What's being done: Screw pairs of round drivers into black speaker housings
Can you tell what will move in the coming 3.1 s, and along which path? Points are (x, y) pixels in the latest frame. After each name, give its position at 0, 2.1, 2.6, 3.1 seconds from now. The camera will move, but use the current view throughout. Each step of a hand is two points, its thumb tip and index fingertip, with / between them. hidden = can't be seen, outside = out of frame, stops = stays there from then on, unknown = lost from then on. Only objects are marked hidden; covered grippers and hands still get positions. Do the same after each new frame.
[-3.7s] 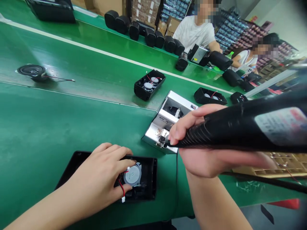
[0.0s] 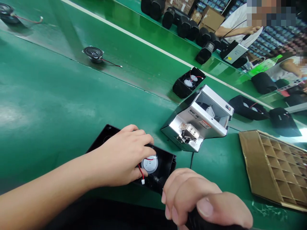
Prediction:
black electric screwdriver: hidden (298, 116) outside (215, 138)

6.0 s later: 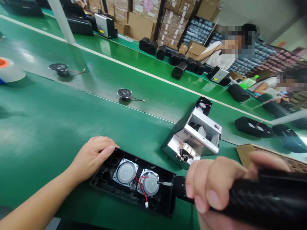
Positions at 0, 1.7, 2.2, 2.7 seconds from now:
black electric screwdriver: (245, 197) hidden hidden outside
left hand: (115, 145)/(117, 152) (158, 209)/(152, 186) (155, 200)/(152, 207) (113, 228)/(124, 147)

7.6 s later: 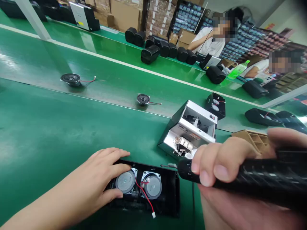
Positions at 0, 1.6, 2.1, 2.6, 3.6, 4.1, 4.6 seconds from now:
black electric screwdriver: (247, 178) (182, 153) (177, 181) (154, 176) (299, 128) (305, 150) outside
left hand: (118, 187)/(130, 172) (119, 190)/(132, 178) (123, 203)/(131, 180) unknown
right hand: (285, 156)/(279, 140) (206, 174)/(158, 140) (131, 185)/(135, 190) (149, 220)/(134, 165) outside/(237, 120) unknown

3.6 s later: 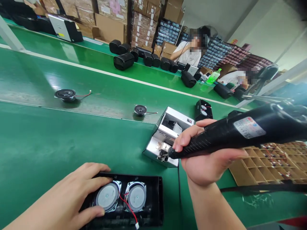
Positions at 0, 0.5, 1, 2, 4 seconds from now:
black electric screwdriver: (233, 131) (231, 150) outside outside (216, 133)
black speaker housing with two round drivers: (118, 199) (119, 202) (122, 202) (122, 204) hidden
left hand: (99, 201)/(111, 184) (100, 204)/(113, 185) (103, 214)/(114, 192) (108, 218)/(113, 195) unknown
right hand: (257, 149)/(198, 126) (292, 173)/(199, 127) unknown

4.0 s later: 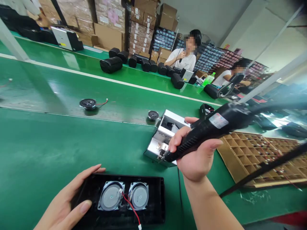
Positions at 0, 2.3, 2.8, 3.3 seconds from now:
black electric screwdriver: (206, 130) (227, 140) (204, 135) (93, 226)
black speaker housing with two round drivers: hidden (119, 200) (121, 202) (114, 207)
right hand: (221, 140)/(186, 122) (254, 151)/(193, 119) (225, 142)/(185, 122) (91, 219)/(87, 182)

